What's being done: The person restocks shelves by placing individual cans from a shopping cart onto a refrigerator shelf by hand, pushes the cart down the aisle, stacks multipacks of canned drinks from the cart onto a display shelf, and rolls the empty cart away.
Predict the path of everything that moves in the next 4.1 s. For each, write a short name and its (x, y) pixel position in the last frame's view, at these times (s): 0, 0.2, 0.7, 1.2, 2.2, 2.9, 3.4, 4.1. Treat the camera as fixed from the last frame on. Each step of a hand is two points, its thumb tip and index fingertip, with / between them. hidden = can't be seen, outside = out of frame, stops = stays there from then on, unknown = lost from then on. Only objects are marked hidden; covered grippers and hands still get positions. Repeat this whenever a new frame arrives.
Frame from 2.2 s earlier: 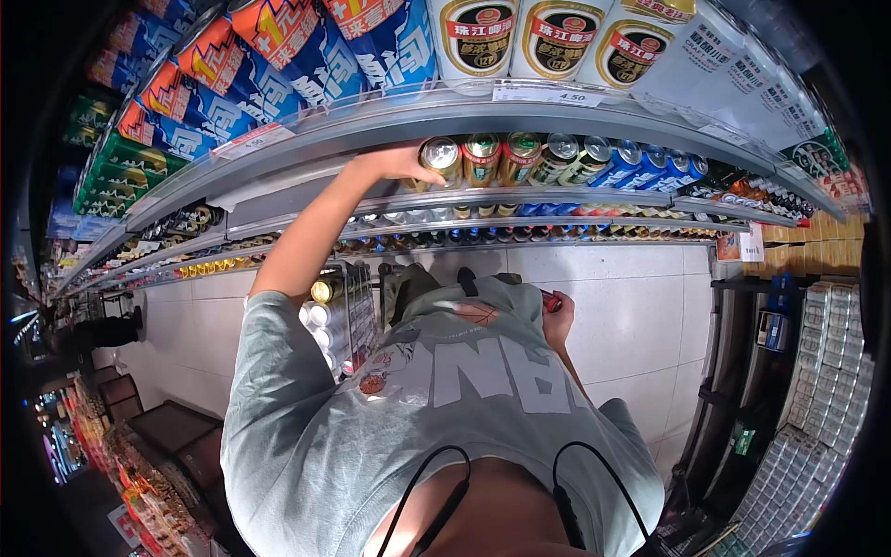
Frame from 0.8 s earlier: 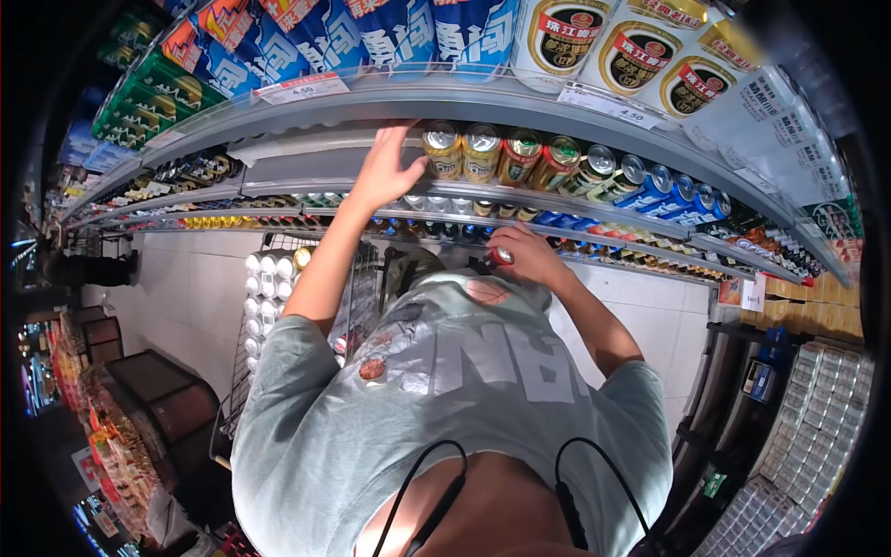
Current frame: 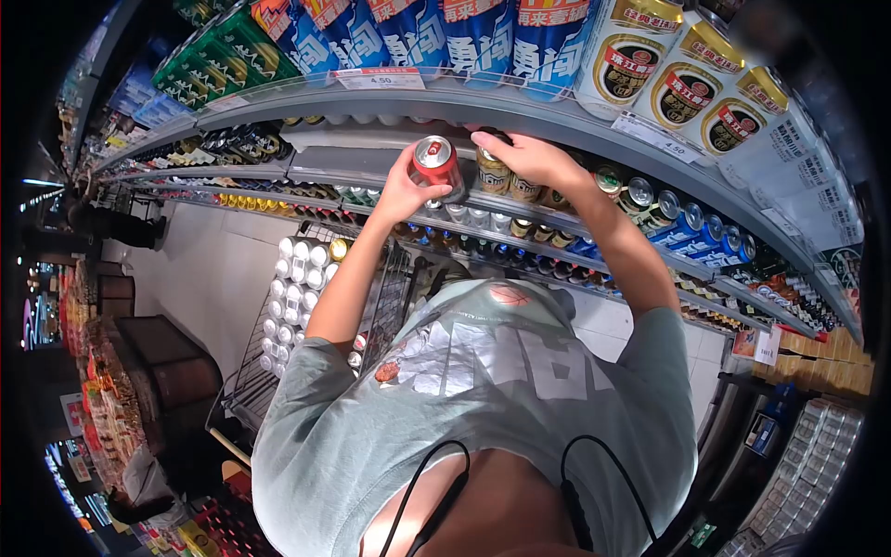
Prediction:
red and white beer can: (437, 167) (428, 154) (447, 151) (459, 154) (474, 174) (474, 174) (470, 164) (462, 166)
left hand: (450, 192)/(431, 144) (440, 170)/(426, 135) (449, 175)/(440, 143) (467, 170)/(455, 143) (498, 175)/(504, 132) (509, 137)/(497, 109) (475, 116)/(473, 110) (470, 121)/(465, 114)
right hand: (478, 141)/(475, 127) (516, 148)/(517, 122) (524, 179)/(517, 132) (496, 174)/(490, 128) (521, 180)/(525, 146) (528, 185)/(525, 139) (486, 167)/(491, 126) (481, 165)/(480, 120)

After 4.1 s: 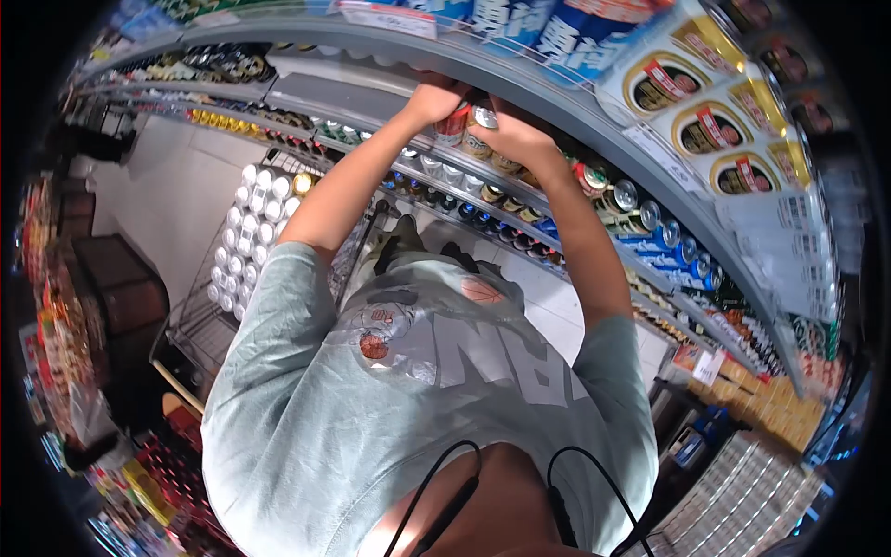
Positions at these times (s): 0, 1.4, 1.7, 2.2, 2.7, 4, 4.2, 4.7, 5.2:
red and white beer can: hidden hidden hidden hidden hidden (281, 298) (274, 289) (367, 291) (432, 273)
left hand: (471, 81)/(468, 72) (303, 318)/(298, 298) (303, 321)/(298, 316) (317, 320)/(316, 319) (326, 317)/(327, 313) (303, 305)/(290, 291) (273, 307)/(271, 293) (367, 326)/(364, 271) (436, 293)/(434, 252)
right hand: (471, 129)/(483, 82) (307, 298)/(301, 271) (316, 270)/(323, 271) (328, 296)/(331, 272) (341, 291)/(337, 277) (269, 312)/(277, 284) (268, 309)/(263, 272) (351, 329)/(342, 277) (421, 298)/(423, 251)

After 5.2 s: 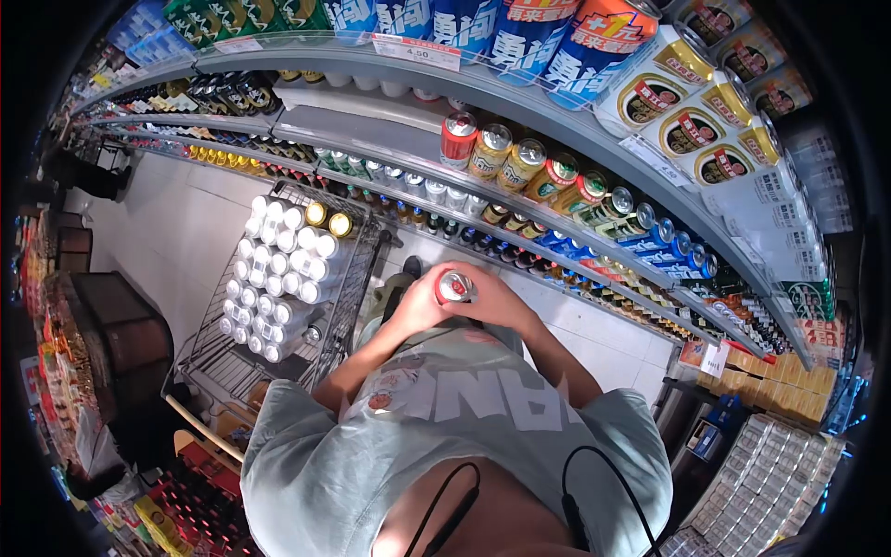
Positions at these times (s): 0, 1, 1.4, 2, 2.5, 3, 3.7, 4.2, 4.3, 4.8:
red and white beer can: (455, 288) (412, 122) (411, 131) stops
left hand: (461, 306)/(456, 267) (423, 136)/(412, 119) (420, 149)/(420, 133) (426, 156)/(419, 117) (373, 269)/(373, 260) (310, 362)/(307, 356) (328, 346)/(322, 344) (320, 348)/(314, 346) stops
right hand: (451, 309)/(449, 266) (401, 111)/(413, 106) (415, 116)/(426, 113) (414, 128)/(425, 129) (405, 221)/(401, 195) (335, 341)/(329, 333) (309, 350)/(316, 335) (313, 351)/(320, 342) (314, 350)/(321, 341) (310, 339)/(316, 331)

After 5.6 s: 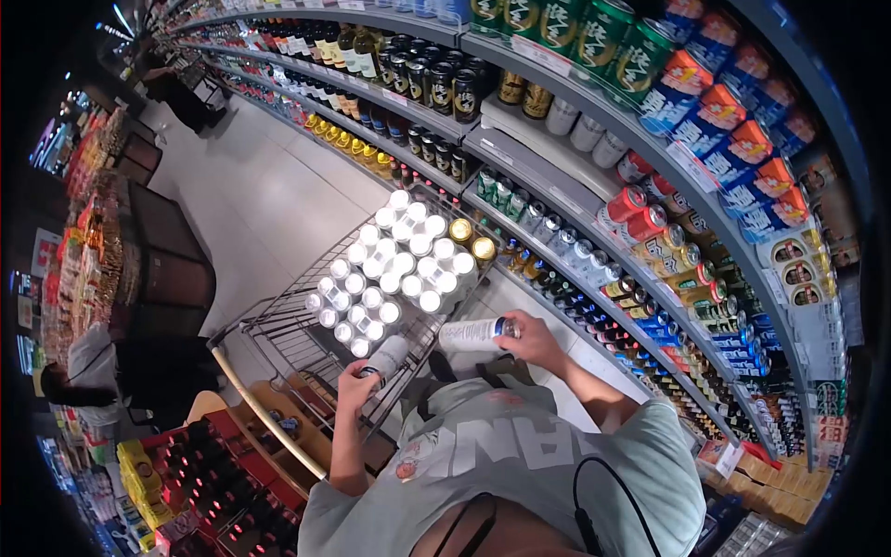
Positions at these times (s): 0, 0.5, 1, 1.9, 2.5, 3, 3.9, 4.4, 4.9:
white can with blue rim: (383, 362) (494, 252) (566, 174) (584, 169) (581, 172) stops
white can with blue rim: (477, 336) (598, 254) (613, 208) (608, 183) (604, 187) stops
left hand: (379, 375)/(371, 364) (465, 260)/(459, 240) (561, 166)/(559, 154) (582, 161)/(589, 154) (579, 188)/(587, 155) (579, 188)/(582, 160) (479, 220)/(480, 214) (530, 370)/(534, 365) (405, 390)/(394, 381)
right hand: (499, 342)/(503, 323) (640, 253)/(636, 243) (630, 199)/(643, 191) (611, 159)/(606, 151) (606, 187)/(608, 159) (603, 196)/(606, 163) (612, 211)/(616, 182) (561, 363)/(559, 345) (549, 393)/(549, 376)

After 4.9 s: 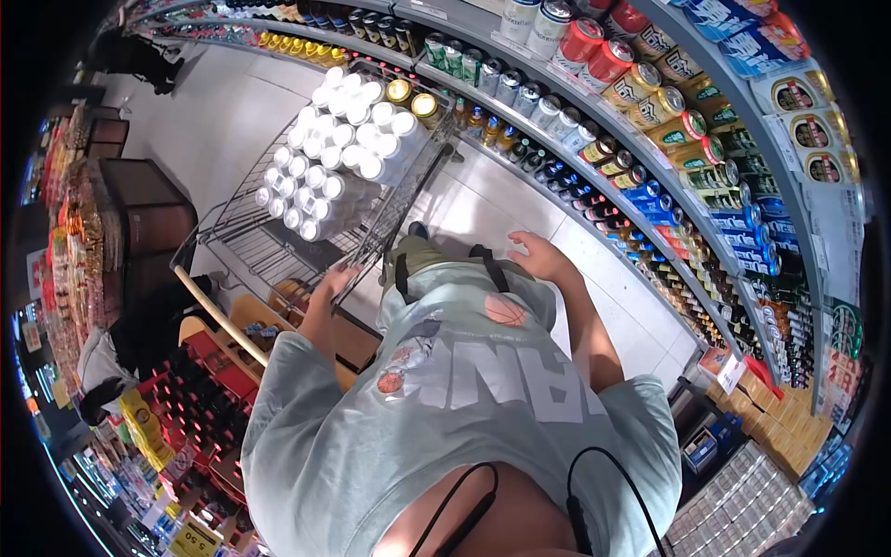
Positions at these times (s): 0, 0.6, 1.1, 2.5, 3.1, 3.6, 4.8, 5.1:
left hand: (360, 268)/(355, 263) (353, 276)/(354, 270) (341, 275)/(342, 270) outside (645, 154)/(652, 124) (619, 149)/(625, 126) (487, 49)/(534, 2) (473, 63)/(519, 35)
right hand: (509, 255)/(510, 237) (301, 303)/(340, 279) unknown

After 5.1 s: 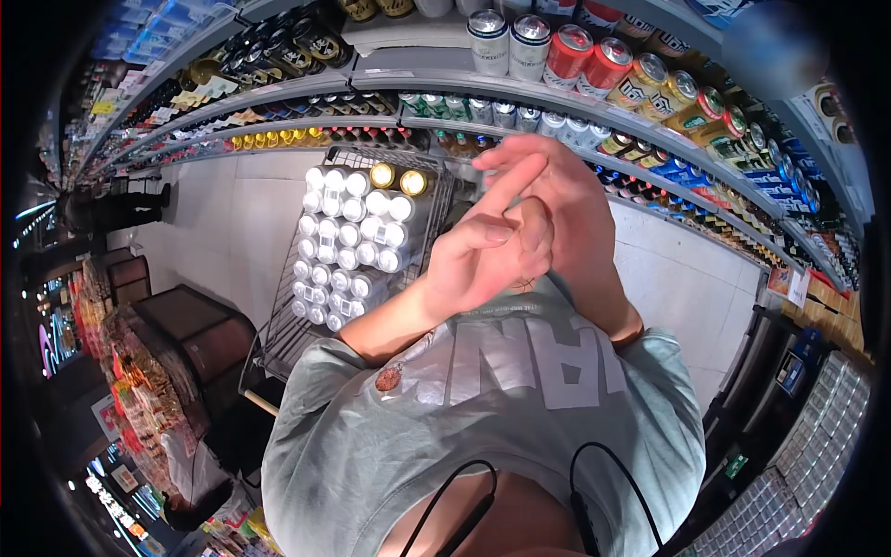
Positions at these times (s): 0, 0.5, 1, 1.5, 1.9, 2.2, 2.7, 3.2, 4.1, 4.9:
tall gold can with gold lid: (383, 177) (383, 177) (383, 177) (380, 173) (391, 175) (401, 174) (392, 165) (396, 130) (398, 25) (416, 39)
tall gold can with gold lid: (412, 182) (412, 182) (412, 182) (405, 181) (413, 185) (416, 176) (492, 158) (506, 130) (423, 25) (444, 34)
left hand: (501, 233)/(532, 146) (522, 269)/(534, 172) (480, 214)/(485, 194) (383, 184)/(373, 150) (388, 181)/(381, 155) (392, 184)/(383, 160) (390, 174)/(367, 152) (386, 136)/(360, 121) (395, 26)/(388, 0) (409, 19)/(416, 15)
right hand: (561, 160)/(511, 140) (546, 176)/(504, 182) (506, 148)/(494, 153) (420, 188)/(397, 164) (422, 188)/(404, 169) (424, 186)/(414, 156) (497, 163)/(503, 126) (517, 128)/(522, 88) (434, 44)/(404, 13) (455, 32)/(434, 14)

